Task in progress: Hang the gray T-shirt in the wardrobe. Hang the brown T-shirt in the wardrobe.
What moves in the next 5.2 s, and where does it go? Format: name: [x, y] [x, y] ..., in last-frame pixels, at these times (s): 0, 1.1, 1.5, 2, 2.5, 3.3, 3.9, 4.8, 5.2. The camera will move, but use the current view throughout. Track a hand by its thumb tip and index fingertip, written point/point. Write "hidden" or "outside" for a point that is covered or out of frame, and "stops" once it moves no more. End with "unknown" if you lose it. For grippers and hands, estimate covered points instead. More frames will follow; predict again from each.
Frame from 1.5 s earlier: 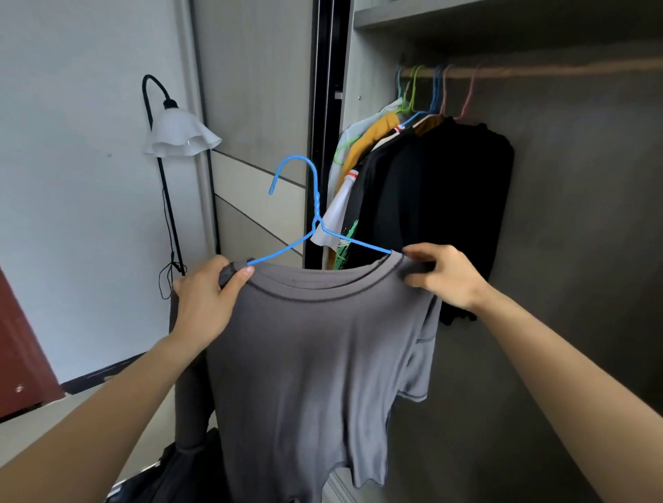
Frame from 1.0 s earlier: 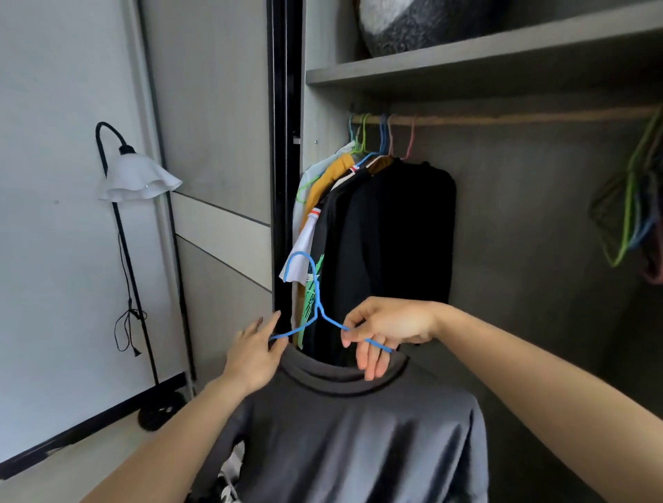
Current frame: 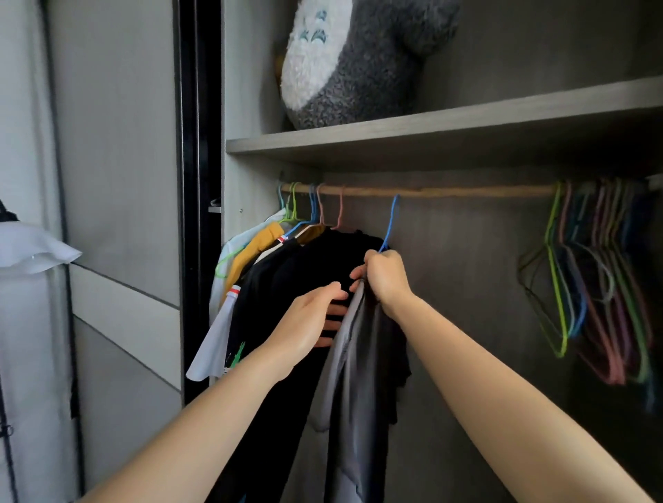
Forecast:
gray T-shirt: [357, 384] [332, 303] [336, 312] [220, 491] stops
blue hanger: [384, 247] [343, 226] [338, 230] stops
left hand: [338, 282]/[354, 292] [289, 265]/[295, 272] [281, 297]/[284, 293] [124, 491]/[144, 462] outside outside outside outside outside
right hand: [371, 260]/[358, 273] [323, 232]/[326, 245] [311, 256]/[317, 251] [211, 411]/[229, 385] outside outside outside outside outside

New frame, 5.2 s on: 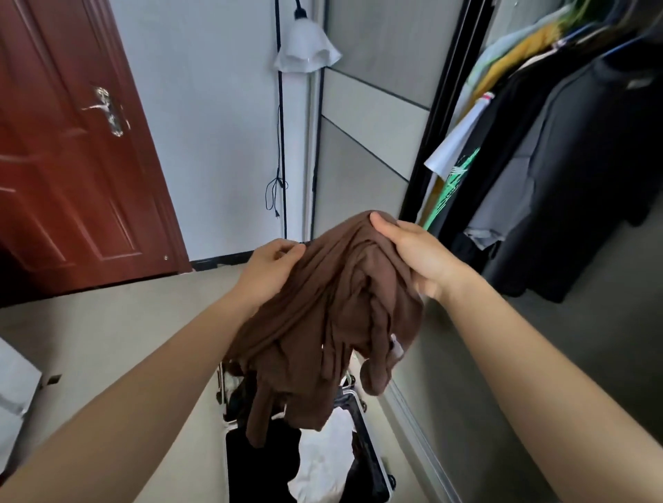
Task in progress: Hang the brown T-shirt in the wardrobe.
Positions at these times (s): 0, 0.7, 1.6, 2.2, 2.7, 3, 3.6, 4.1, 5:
brown shirt: [331, 306] [381, 268] [391, 239] [365, 255] [353, 303] [365, 308] [400, 320] [391, 315] [548, 237]
left hand: [305, 242]/[307, 248] [338, 218]/[352, 230] [324, 265]/[334, 258] [374, 210]/[382, 223] [350, 243]/[347, 278] [332, 245]/[325, 262] [407, 276]/[397, 281] [380, 234]/[384, 239] [531, 155]/[532, 155]
right hand: [370, 216]/[359, 232] [439, 178]/[421, 209] [432, 95]/[421, 118] [409, 214]/[401, 218] [437, 216]/[420, 216] [404, 206]/[392, 212] [449, 212]/[438, 215] [439, 268]/[449, 266] outside

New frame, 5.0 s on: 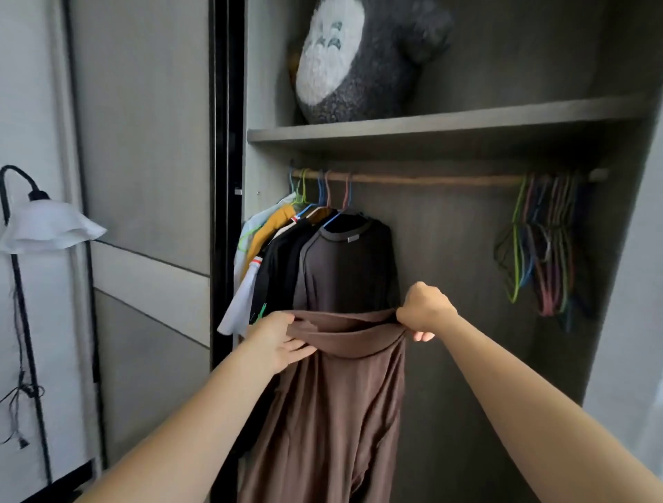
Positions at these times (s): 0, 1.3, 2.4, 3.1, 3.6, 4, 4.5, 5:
brown shirt: [331, 404] [364, 347] outside outside outside outside outside outside
lime green hanger: [515, 233] [495, 207] [350, 304] [247, 452] [231, 483] [210, 476] [221, 488] [196, 455]
left hand: [294, 322]/[296, 318] [354, 287]/[361, 284] [254, 393]/[260, 396] [94, 452]/[95, 449] [103, 500]/[100, 489] outside outside outside
right hand: [410, 314]/[409, 325] [495, 211]/[489, 211] [349, 283]/[354, 295] [251, 430]/[256, 457] [219, 489]/[253, 485] [210, 455]/[224, 473] [206, 472]/[224, 493] [286, 450]/[276, 445]

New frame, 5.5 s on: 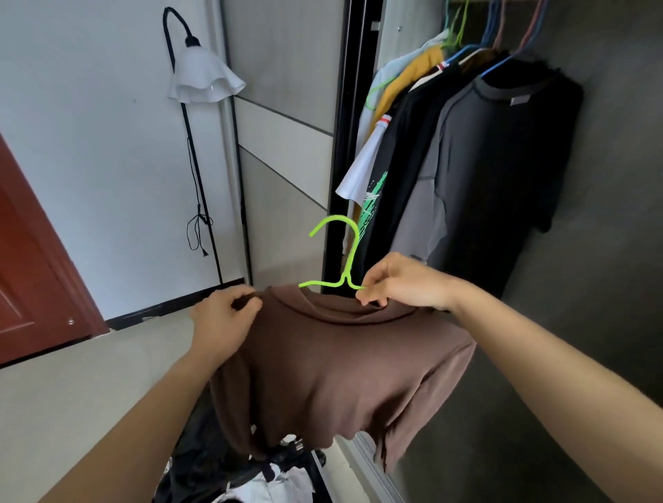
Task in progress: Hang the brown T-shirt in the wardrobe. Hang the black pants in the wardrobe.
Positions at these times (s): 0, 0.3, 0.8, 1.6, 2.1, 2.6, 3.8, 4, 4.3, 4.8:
brown shirt: [337, 368] [394, 387] [513, 386] [601, 103] [582, 92] [553, 89] [470, 188] stops
lime green hanger: [345, 280] [375, 290] [502, 252] outside [572, 59] [540, 59] hidden hidden hidden hidden
left hand: [258, 296]/[267, 299] [316, 313]/[316, 287] [453, 311]/[473, 308] [543, 79]/[544, 53] [515, 87]/[516, 80] [476, 114]/[475, 106] [161, 489]/[173, 460] outside outside outside
right hand: [355, 297]/[366, 307] [388, 309]/[397, 319] [518, 265]/[504, 265] outside/[590, 1] [544, 55]/[552, 66] [506, 63]/[526, 66] [232, 454]/[250, 425] [233, 502]/[249, 472] outside outside

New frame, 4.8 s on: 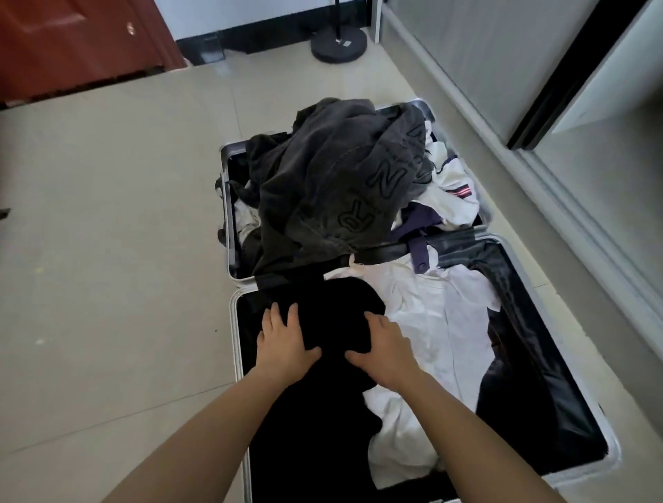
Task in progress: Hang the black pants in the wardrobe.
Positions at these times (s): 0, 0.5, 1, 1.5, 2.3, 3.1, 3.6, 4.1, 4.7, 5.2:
black garment: [326, 347] [335, 341] [385, 278] hidden hidden hidden hidden hidden hidden hidden
left hand: [319, 346]/[293, 303] [323, 381]/[305, 326] [295, 280]/[315, 279] unknown
right hand: [346, 349]/[364, 307] [365, 302]/[360, 307] [471, 18]/[430, 54] unknown

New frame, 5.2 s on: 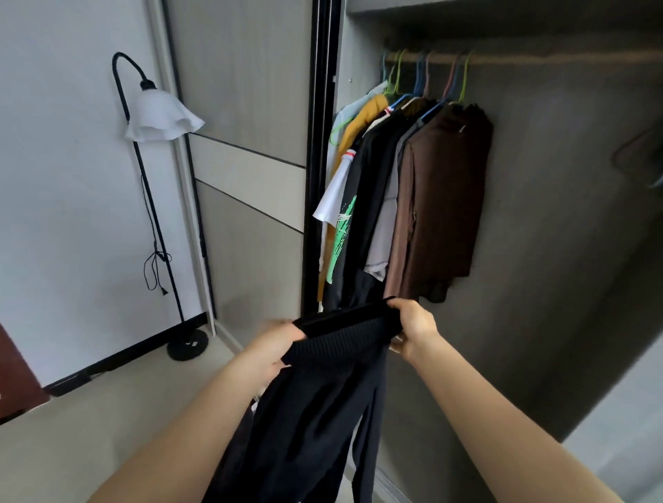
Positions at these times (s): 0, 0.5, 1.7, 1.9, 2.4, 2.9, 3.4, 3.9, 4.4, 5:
black garment: [316, 399] [423, 293] [445, 250] [425, 247] [409, 262] [412, 298] [391, 351] [368, 364] [346, 366] [356, 371]
mint green hanger: hidden outside [637, 105] [631, 102] [595, 91] [525, 198] [505, 211] [431, 255] [375, 320] [375, 314]
left hand: [299, 342]/[304, 336] [405, 247]/[400, 246] [448, 185]/[424, 196] [431, 196]/[413, 205] [412, 202]/[397, 212] [408, 220]/[390, 228] [391, 287]/[387, 294] [357, 303]/[362, 314] [313, 320]/[321, 326] [303, 320]/[310, 329]
right hand: [385, 305]/[384, 304] [460, 225]/[474, 239] [628, 105]/[640, 106] [625, 97]/[623, 102] [591, 89]/[589, 88] [510, 172]/[497, 197] [488, 194]/[491, 204] [413, 253]/[422, 262] [378, 323]/[373, 329] [378, 311]/[376, 320]

